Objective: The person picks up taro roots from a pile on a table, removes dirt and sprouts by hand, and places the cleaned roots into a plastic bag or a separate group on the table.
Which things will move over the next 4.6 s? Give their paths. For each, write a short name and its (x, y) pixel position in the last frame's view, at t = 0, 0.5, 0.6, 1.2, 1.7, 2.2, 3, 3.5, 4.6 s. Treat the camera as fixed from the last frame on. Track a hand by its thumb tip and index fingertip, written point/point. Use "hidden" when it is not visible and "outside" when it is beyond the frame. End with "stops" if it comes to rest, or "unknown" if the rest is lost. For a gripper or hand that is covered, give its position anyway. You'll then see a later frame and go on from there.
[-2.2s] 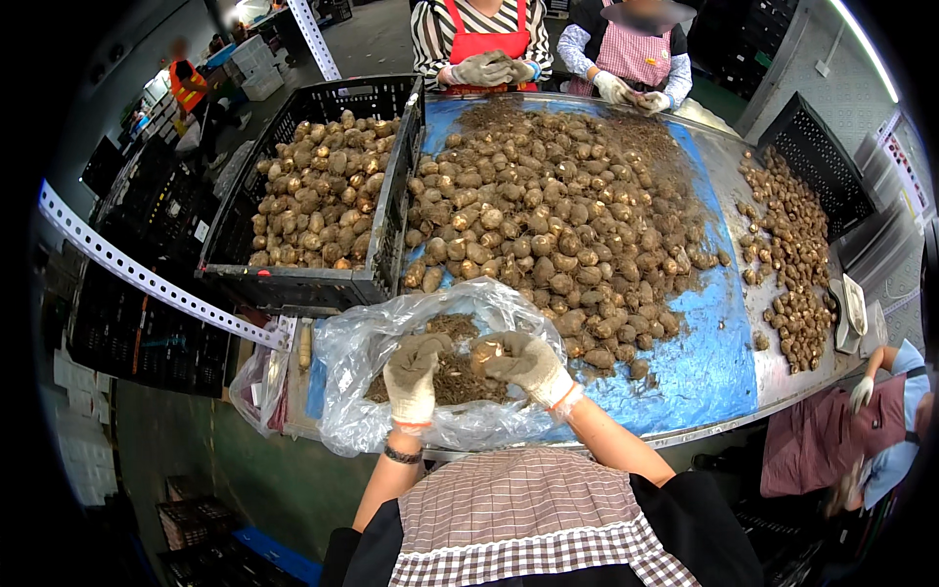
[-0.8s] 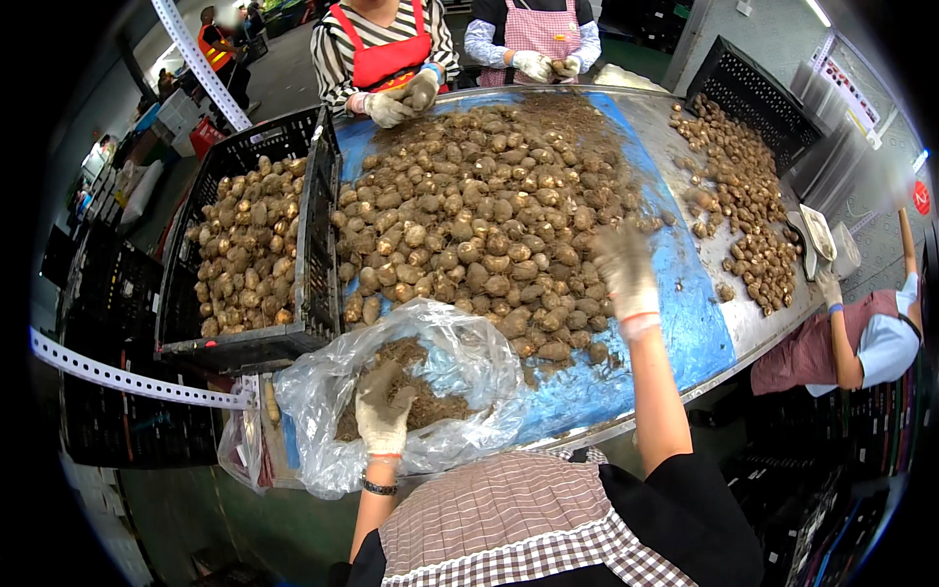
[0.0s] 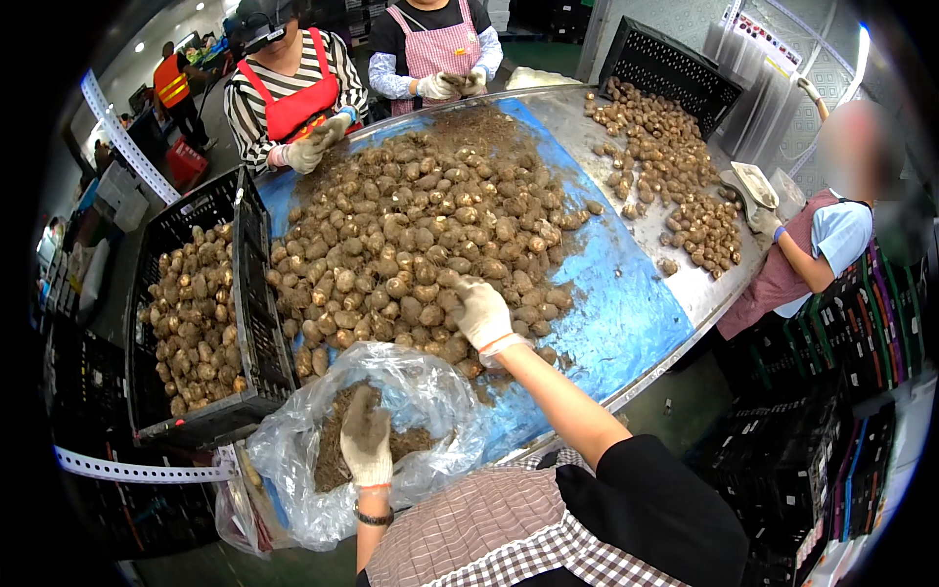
brown taro root: (450, 299) (412, 344) (396, 392) (387, 406) (386, 419) (386, 430) (375, 395) (388, 427) (383, 408)
left hand: (369, 416)/(362, 395) (390, 416)/(361, 384) (404, 411)/(372, 374) (340, 420)/(334, 406) (341, 415)/(342, 407) (370, 419)/(358, 406) (384, 436)/(375, 431) (373, 419)/(366, 409) (374, 420)/(356, 401)
right hand: (453, 306)/(451, 279) (416, 337)/(406, 314) (408, 380)/(396, 357) (392, 393)/(371, 397) (389, 404)/(373, 401) (379, 406)/(371, 413) (386, 382)/(367, 392) (391, 395)/(374, 409) (387, 399)/(369, 378)

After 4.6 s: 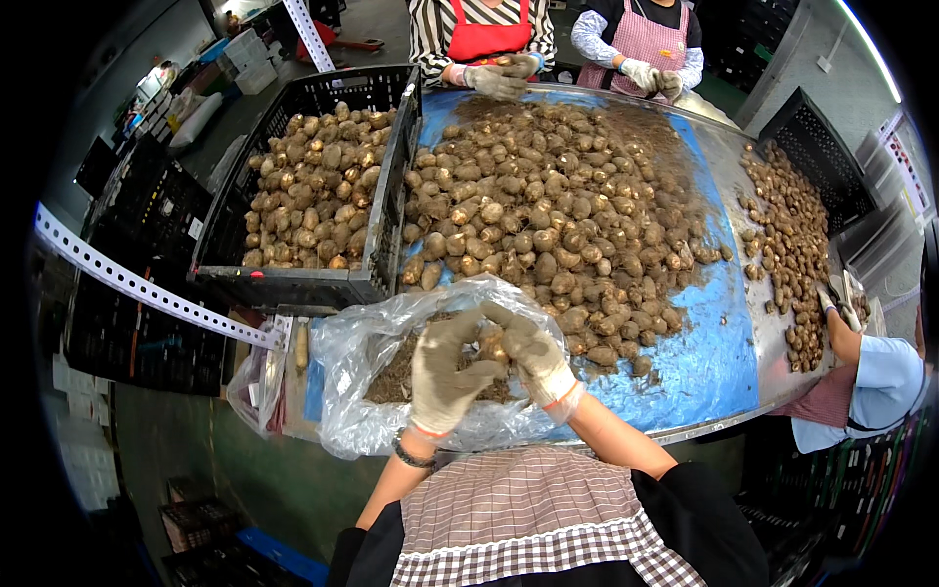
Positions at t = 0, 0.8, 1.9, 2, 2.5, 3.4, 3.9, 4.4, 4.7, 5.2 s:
brown taro root: hidden hidden hidden hidden (532, 340) (483, 354) (481, 353) (464, 351) (467, 348) (472, 342)
left hand: (486, 354)/(476, 329) (494, 363)/(485, 337) (449, 349)/(448, 336) (465, 351)/(463, 334) (517, 365)/(503, 320) (478, 359)/(478, 338) (480, 356)/(474, 340) (466, 326)/(469, 337) (472, 337)/(468, 341) (445, 332)/(454, 329)
right hand: (506, 340)/(488, 312) (502, 349)/(480, 319) (694, 313)/(687, 281) (611, 325)/(606, 292) (550, 352)/(539, 313) (479, 342)/(465, 330) (476, 326)/(471, 325) (462, 326)/(462, 307) (460, 327)/(464, 318) (461, 360)/(466, 317)

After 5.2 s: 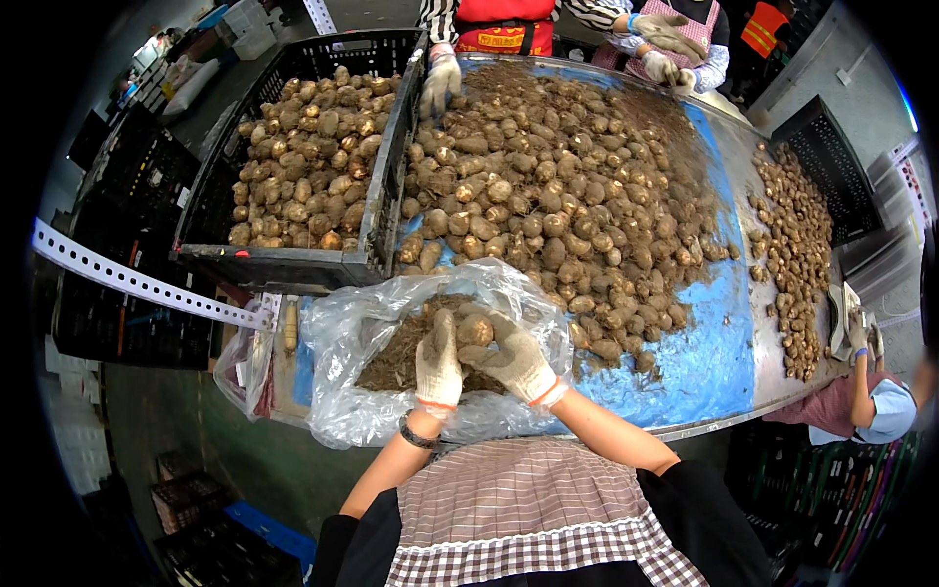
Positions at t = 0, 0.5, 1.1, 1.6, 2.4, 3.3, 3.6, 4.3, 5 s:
brown taro root: (474, 332) (481, 344) (500, 348) (741, 285) hidden hidden hidden hidden hidden
elongated brown taro root: hidden hidden hidden hidden (534, 347) (491, 356) (501, 329) (498, 335) (502, 344)
left hand: (446, 319)/(454, 315) (505, 348)/(486, 313) (494, 334)/(490, 324) (438, 339)/(432, 322) (517, 350)/(516, 324) (463, 349)/(459, 341) (486, 350)/(471, 319) (471, 338)/(469, 315) (456, 329)/(453, 316)
right hand: (462, 352)/(469, 305) (487, 361)/(493, 297) (508, 369)/(505, 311) (659, 320)/(658, 301) (518, 361)/(526, 321) (517, 352)/(477, 326) (518, 332)/(491, 315) (498, 345)/(492, 313) (515, 344)/(505, 328)

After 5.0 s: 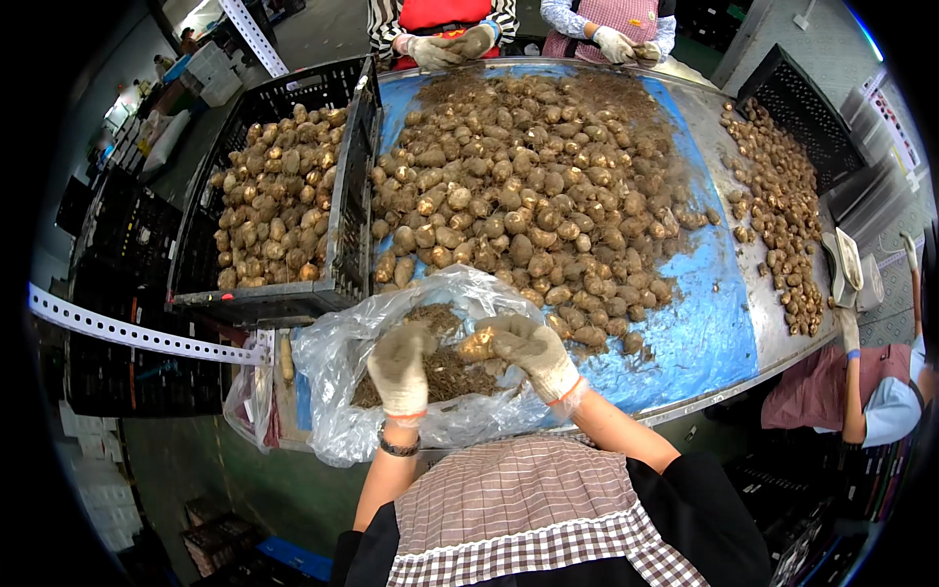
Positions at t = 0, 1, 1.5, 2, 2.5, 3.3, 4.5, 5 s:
elongated brown taro root: (478, 345) (502, 370) (497, 374) hidden hidden hidden hidden hidden
brown taro root: hidden hidden hidden hidden (526, 345) (475, 369) (473, 358) (471, 357)
left hand: (430, 337)/(427, 325) (482, 357)/(480, 350) (486, 371)/(486, 363) (452, 383)/(439, 341) (490, 374)/(481, 332) (450, 372)/(478, 359) (447, 356)/(458, 346) (457, 370)/(453, 347)
right hand: (490, 343)/(480, 329) (509, 383)/(510, 335) (494, 389)/(498, 342) (584, 330)/(585, 302) (539, 346)/(537, 314) (485, 362)/(480, 345) (463, 377)/(465, 338) (462, 370)/(468, 343)

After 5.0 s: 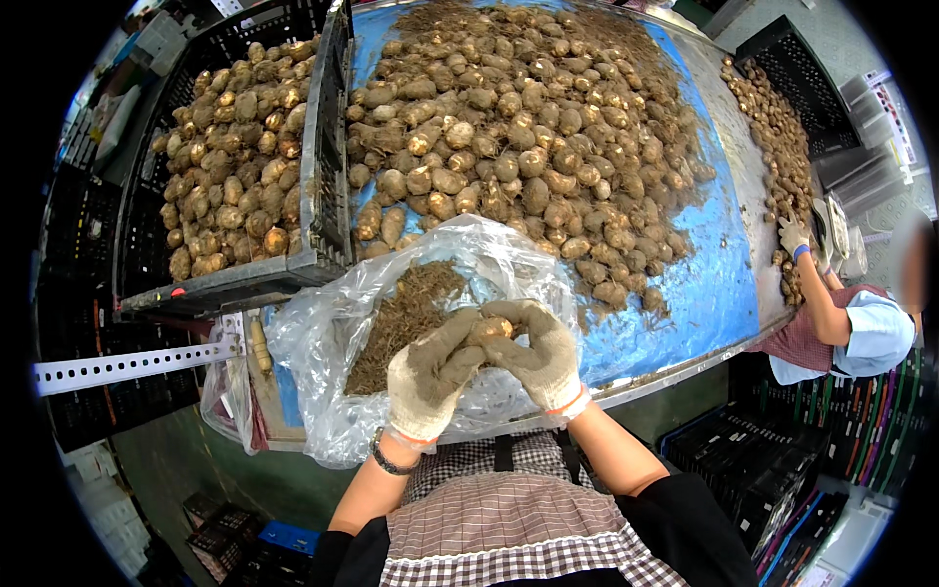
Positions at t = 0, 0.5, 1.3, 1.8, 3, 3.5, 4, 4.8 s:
brown taro root: (493, 332) (484, 350) (499, 341) (758, 252) hidden hidden hidden hidden
tapered brown taro root: (610, 293) (610, 293) (610, 293) (610, 293) (486, 345) (463, 348) (465, 354) (474, 366)
left hand: (480, 350)/(470, 320) (488, 361)/(475, 322) (489, 339)/(489, 315) (473, 334)/(462, 303) (465, 356)/(466, 327) (452, 351)/(443, 322) (447, 353)/(451, 333) (452, 361)/(452, 331)
right hand: (483, 348)/(485, 313) (490, 326)/(472, 319) (509, 340)/(499, 309) (703, 293)/(692, 264) (500, 340)/(496, 329) (476, 355)/(470, 322) (489, 335)/(495, 329) (482, 349)/(478, 344)

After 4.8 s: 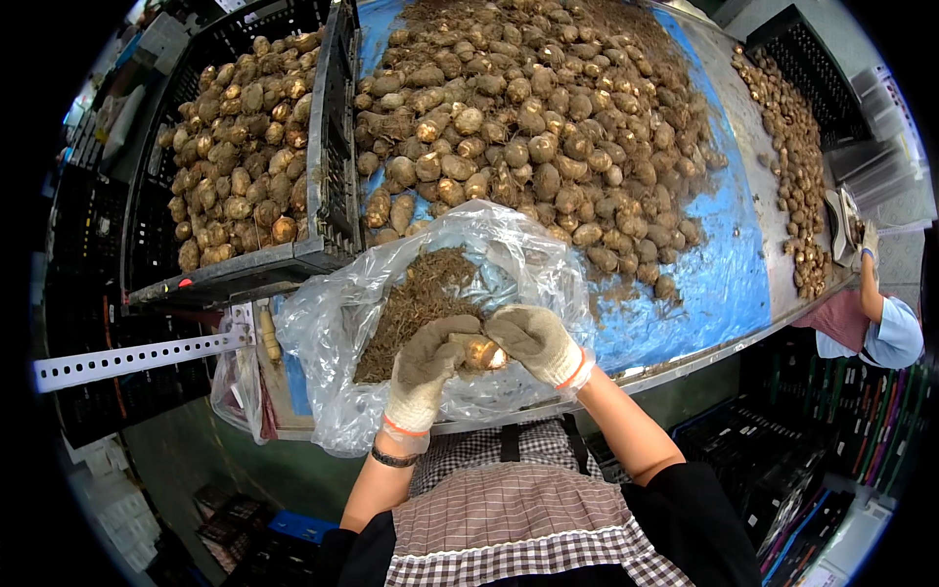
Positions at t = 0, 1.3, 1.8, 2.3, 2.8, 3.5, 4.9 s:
tapered brown taro root: (484, 354) (580, 286) hidden hidden hidden hidden hidden
brown taro root: hidden hidden (643, 278) (530, 321) (493, 325) (497, 322) hidden
brown taro root: (665, 288) (665, 288) (665, 288) (665, 288) (665, 288) (665, 288) (590, 289)
left hand: (460, 348)/(461, 317) (511, 343)/(509, 317) (520, 330)/(518, 304) (537, 331)/(529, 290) (471, 321)/(476, 296) (462, 337)/(460, 316) (524, 339)/(509, 294)
right hand: (491, 336)/(488, 331) (588, 299)/(577, 279) (637, 284)/(655, 256) (546, 318)/(534, 301) (488, 338)/(484, 307) (504, 314)/(478, 318) (609, 299)/(591, 265)

